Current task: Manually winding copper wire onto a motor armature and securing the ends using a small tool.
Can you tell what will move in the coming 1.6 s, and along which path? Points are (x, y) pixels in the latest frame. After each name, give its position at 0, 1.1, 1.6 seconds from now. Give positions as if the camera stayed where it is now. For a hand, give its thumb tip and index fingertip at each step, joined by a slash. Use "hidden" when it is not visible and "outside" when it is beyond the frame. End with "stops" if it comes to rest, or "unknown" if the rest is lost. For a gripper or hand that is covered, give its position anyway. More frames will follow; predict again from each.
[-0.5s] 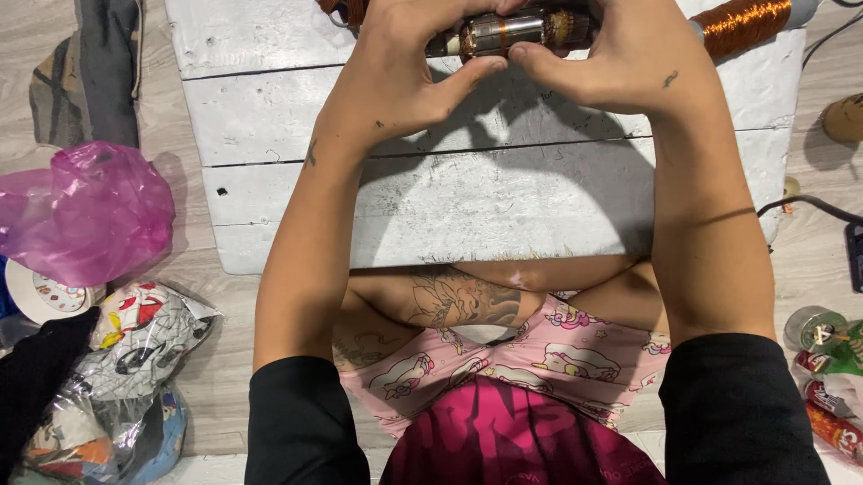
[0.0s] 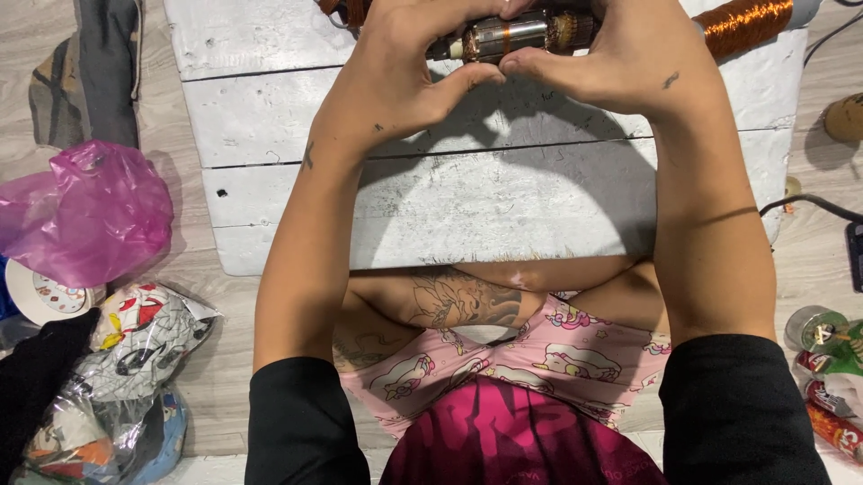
left hand: (504, 85)/(513, 4) (495, 91)/(508, 14) (486, 63)/(498, 1)
right hand: (512, 66)/(530, 13) (498, 67)/(512, 21) (502, 52)/outside

